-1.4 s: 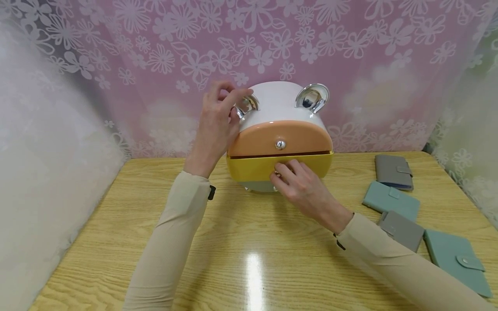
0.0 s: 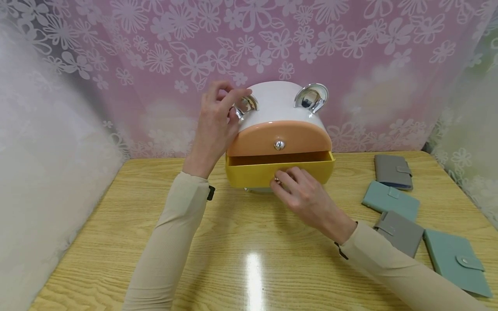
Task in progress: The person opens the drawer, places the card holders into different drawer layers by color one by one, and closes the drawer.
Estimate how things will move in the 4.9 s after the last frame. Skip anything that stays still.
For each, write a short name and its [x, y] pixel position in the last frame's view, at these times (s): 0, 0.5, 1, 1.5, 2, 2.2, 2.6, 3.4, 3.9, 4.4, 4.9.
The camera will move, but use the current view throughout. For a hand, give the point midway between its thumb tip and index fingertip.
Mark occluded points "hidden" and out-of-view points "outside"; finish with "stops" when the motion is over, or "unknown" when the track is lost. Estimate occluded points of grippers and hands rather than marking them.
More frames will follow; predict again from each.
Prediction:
yellow drawer: [280, 171] [280, 173] [280, 174] [281, 176] [281, 176] [281, 177] [282, 178] [282, 181] stops
right hand: [280, 182] [279, 186] [280, 188] [281, 191] [280, 193] [280, 195] [281, 197] [283, 203] [283, 209] [283, 215] [294, 217]

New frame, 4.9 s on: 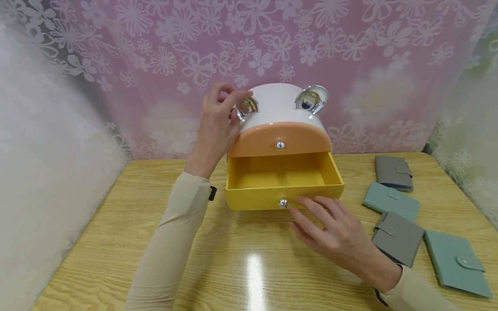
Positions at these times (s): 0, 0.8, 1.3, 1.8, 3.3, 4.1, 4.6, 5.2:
gray card holder: [398, 238] [398, 238] [398, 238] hidden [384, 239] [385, 229] [387, 224] [384, 210]
right hand: [297, 216] [326, 216] [343, 216] [356, 216] [369, 228] [374, 226] [375, 225] [378, 212]

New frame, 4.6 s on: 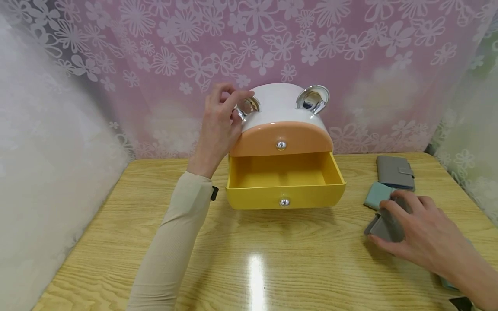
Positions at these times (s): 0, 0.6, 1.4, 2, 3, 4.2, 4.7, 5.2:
gray card holder: [388, 224] [385, 210] [389, 189] [378, 174] [343, 158] [307, 158] [298, 162] [295, 165]
right hand: [376, 225] [379, 212] [391, 184] [380, 167] [342, 150] [304, 153] [294, 160] [291, 165]

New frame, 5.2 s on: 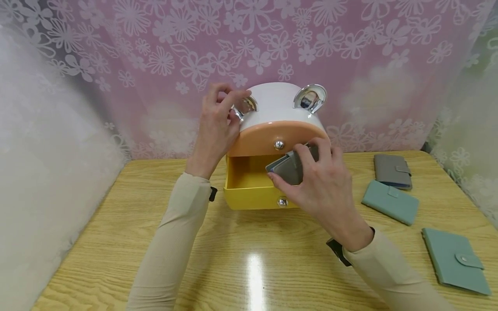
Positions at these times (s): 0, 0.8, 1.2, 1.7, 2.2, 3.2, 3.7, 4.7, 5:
right hand: [289, 165] [288, 166] [296, 163] [319, 153] [338, 148] [365, 146] [370, 148] [379, 152] [378, 154]

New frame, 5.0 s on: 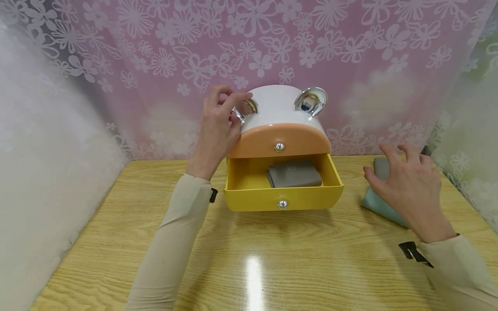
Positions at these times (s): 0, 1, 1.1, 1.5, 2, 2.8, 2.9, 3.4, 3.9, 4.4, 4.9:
gray card holder: [382, 168] [382, 168] [382, 168] [382, 168] [382, 168] [382, 169] [382, 169] [383, 168] [384, 164] [391, 162] [389, 163]
right hand: [378, 157] [380, 162] [380, 162] [381, 162] [386, 166] [383, 175] [384, 175] [386, 174] [381, 171] [386, 169] [391, 167]

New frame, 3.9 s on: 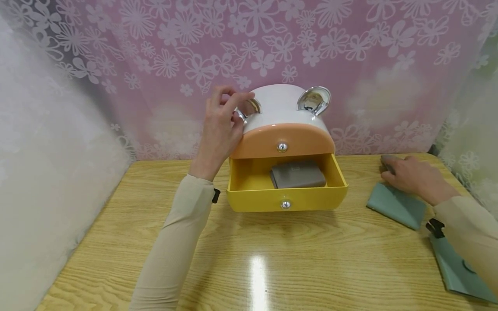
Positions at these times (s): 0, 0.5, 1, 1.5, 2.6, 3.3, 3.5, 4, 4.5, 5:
gray card holder: [390, 164] [396, 161] [394, 163] [393, 162] [390, 160] [386, 159] [385, 159] [384, 158] [383, 156] [379, 154]
right hand: [386, 171] [392, 169] [397, 167] [398, 165] [402, 163] [401, 162] [401, 163] [405, 163] stops

